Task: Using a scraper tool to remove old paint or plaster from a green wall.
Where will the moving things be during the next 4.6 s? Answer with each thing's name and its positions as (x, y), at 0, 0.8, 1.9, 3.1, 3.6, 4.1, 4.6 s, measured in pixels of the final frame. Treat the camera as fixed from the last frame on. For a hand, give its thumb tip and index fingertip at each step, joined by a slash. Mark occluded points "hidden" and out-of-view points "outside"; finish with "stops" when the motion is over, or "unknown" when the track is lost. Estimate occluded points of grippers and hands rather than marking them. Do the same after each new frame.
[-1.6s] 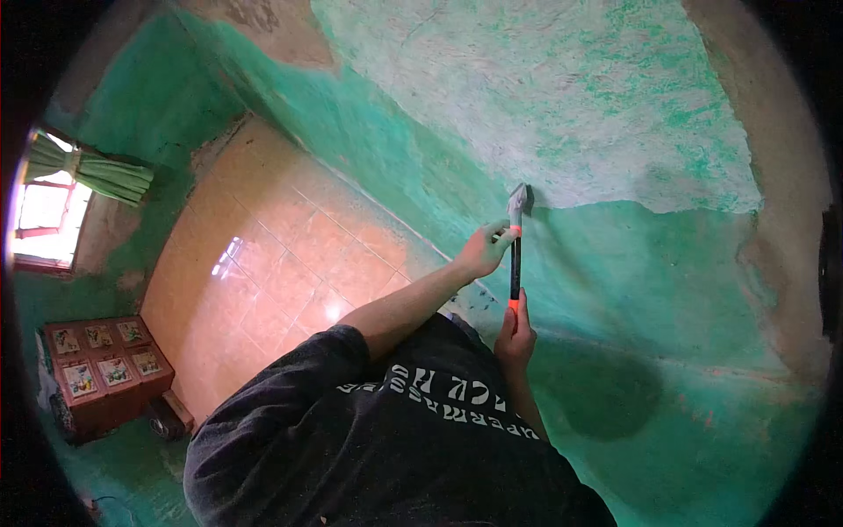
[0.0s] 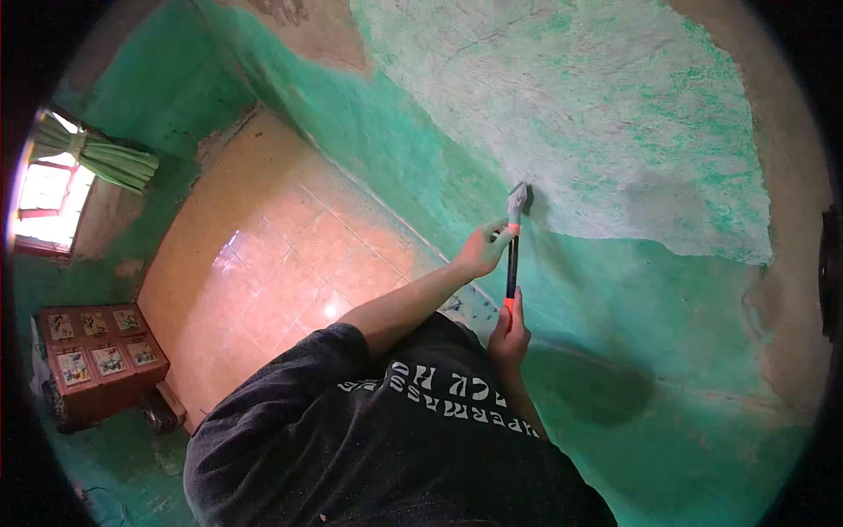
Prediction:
long scraper with black and orange handle: (514, 253) (474, 199) (461, 185) (548, 285) stops
left hand: (513, 228)/(513, 227) (470, 178)/(472, 181) (459, 164)/(459, 166) (551, 271)/(542, 261) (558, 271)/(546, 262) (558, 270)/(547, 258) (556, 266)/(542, 256)
right hand: (508, 307)/(523, 286) (473, 263)/(486, 238) (465, 248)/(476, 225) (542, 341)/(552, 319) stops

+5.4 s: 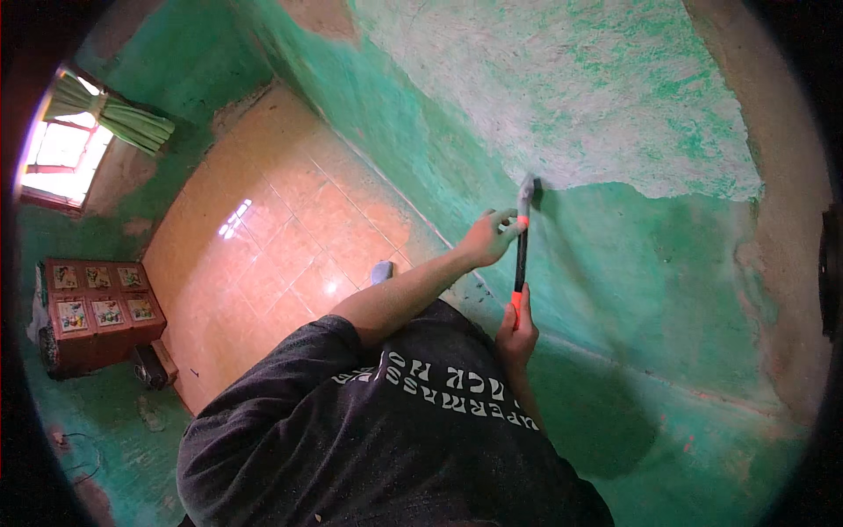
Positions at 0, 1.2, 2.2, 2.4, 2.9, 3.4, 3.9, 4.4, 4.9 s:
long scraper with black and orange handle: (523, 242) (518, 243) (502, 228) (508, 237) (503, 230) (501, 226) (504, 240) (508, 239) (504, 233)
left hand: (523, 227)/(513, 214) (519, 223)/(512, 213) (506, 209)/(502, 206) (508, 217)/(502, 212) (505, 216)/(502, 209) (504, 211)/(502, 202) (508, 225)/(506, 218) stops
right hand: (511, 304)/(525, 283) (503, 301)/(521, 280) (488, 289)/(506, 271) (492, 293)/(511, 274) (483, 291)/(504, 272) (484, 290)/(503, 271) (488, 296)/(507, 279) (489, 296)/(509, 279) (482, 290)/(503, 274)

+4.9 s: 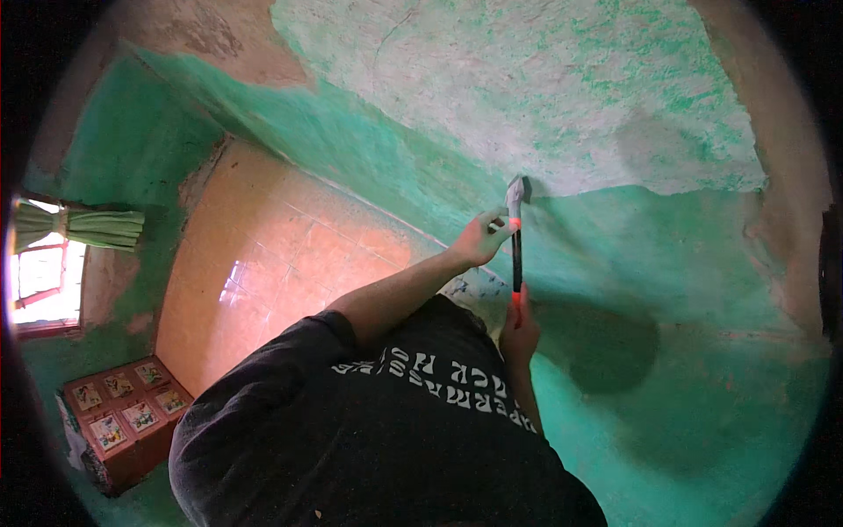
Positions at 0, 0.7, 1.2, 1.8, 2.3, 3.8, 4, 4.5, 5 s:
long scraper with black and orange handle: (516, 244) (521, 247) (497, 229) (460, 204) (443, 191) (410, 170) (418, 177) (402, 159) (397, 147)
left hand: (516, 233)/(511, 219) (517, 229)/(511, 218) (493, 215)/(491, 208) (456, 185)/(460, 190) (436, 172)/(442, 176) (404, 151)/(408, 152) (410, 157)/(415, 157) (395, 137)/(401, 144) (385, 126)/(391, 131)
right hand: (511, 303)/(526, 283) (518, 308)/(529, 285) (499, 294)/(510, 271) (466, 271)/(477, 247) (448, 256)/(459, 229) (419, 234)/(429, 209) (430, 236)/(440, 210) (421, 223)/(427, 191) (424, 219)/(429, 190)

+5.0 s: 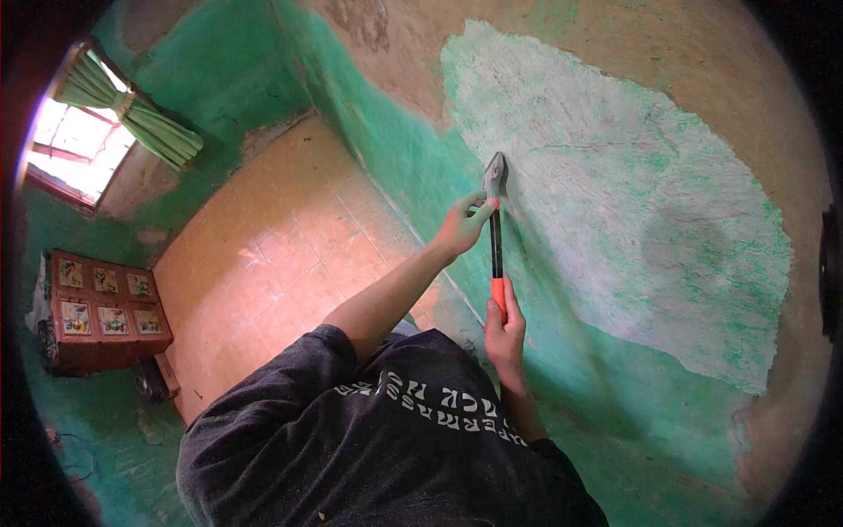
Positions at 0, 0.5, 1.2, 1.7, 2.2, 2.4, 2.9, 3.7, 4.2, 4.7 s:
long scraper with black and orange handle: (495, 225) (478, 207) (469, 206) (474, 205) (464, 165) (464, 172) (450, 151) (441, 131) (450, 160) (470, 159)
left hand: (495, 201)/(493, 205) (482, 188)/(486, 194) (470, 185)/(474, 190) (477, 184)/(478, 185) (466, 144)/(477, 144) (465, 149)/(470, 153) (449, 129)/(456, 133) (440, 108)/(450, 116) (450, 132)/(456, 133) (471, 137)/(474, 133)
right hand: (491, 302)/(505, 276) (467, 282)/(487, 258) (443, 279)/(462, 263) (443, 276)/(465, 258) (437, 247)/(460, 225) (431, 248)/(455, 225) (427, 235)/(451, 211) (418, 212)/(443, 190) (421, 231)/(446, 212) (434, 236)/(457, 216)

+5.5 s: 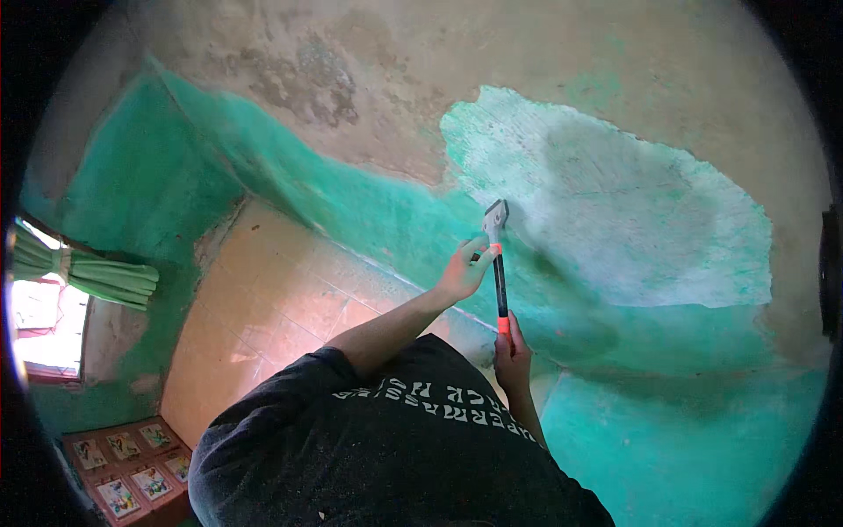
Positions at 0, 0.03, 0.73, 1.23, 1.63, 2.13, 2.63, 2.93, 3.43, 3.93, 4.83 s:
long scraper with black and orange handle: (498, 266) (502, 268) (531, 297) (401, 262) (308, 205) (320, 111) (324, 57) (298, 16) outside outside outside
left hand: (497, 251)/(495, 247) (499, 252)/(497, 249) (533, 288)/(530, 285) (388, 250)/(390, 243) (296, 194)/(298, 191) (311, 97)/(312, 95) (313, 43)/(314, 36) (292, 6)/outside outside outside outside
right hand: (501, 335)/(512, 312) (503, 337)/(513, 313) (534, 366)/(542, 342) (436, 328)/(438, 297) (342, 265)/(344, 235) (338, 169)/(347, 144) (322, 126)/(342, 108) (281, 81)/(304, 57) (258, 13)/outside outside outside

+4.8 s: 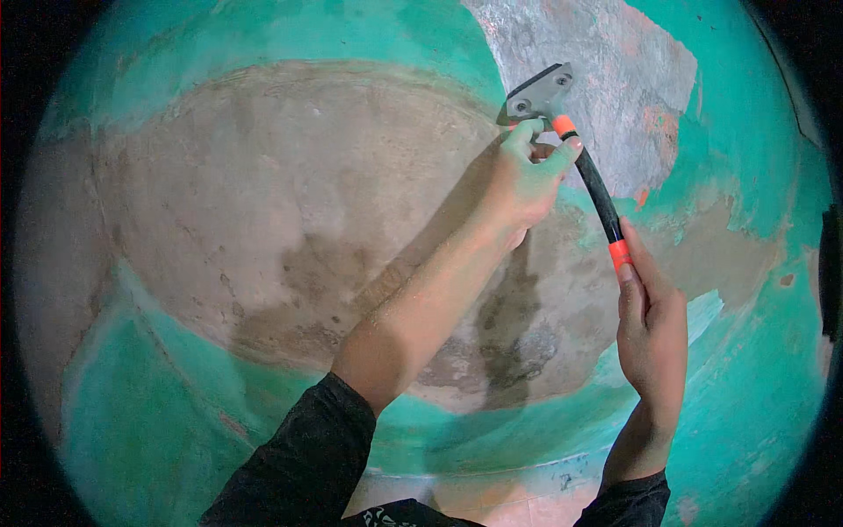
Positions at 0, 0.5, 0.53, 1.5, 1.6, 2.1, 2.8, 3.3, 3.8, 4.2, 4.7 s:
long scraper with black and orange handle: (582, 158) (579, 128) (580, 125) (586, 113) (593, 115) (585, 106) (587, 118) (581, 118) (573, 103) (569, 108) (573, 101)
left hand: (576, 141)/(563, 141) (570, 114)/(554, 113) (567, 125)/(550, 120) (379, 117)/(355, 77) (379, 117)/(357, 75) (385, 122)/(361, 77) stops
right hand: (628, 266)/(627, 222) (637, 234)/(634, 192) (636, 234)/(632, 194) (656, 209)/(640, 172) (662, 204)/(645, 162) (656, 199)/(637, 160) (659, 205)/(644, 169) (650, 198)/(639, 163) (648, 187)/(636, 156) (639, 201)/(632, 169) (642, 188)/(630, 161)

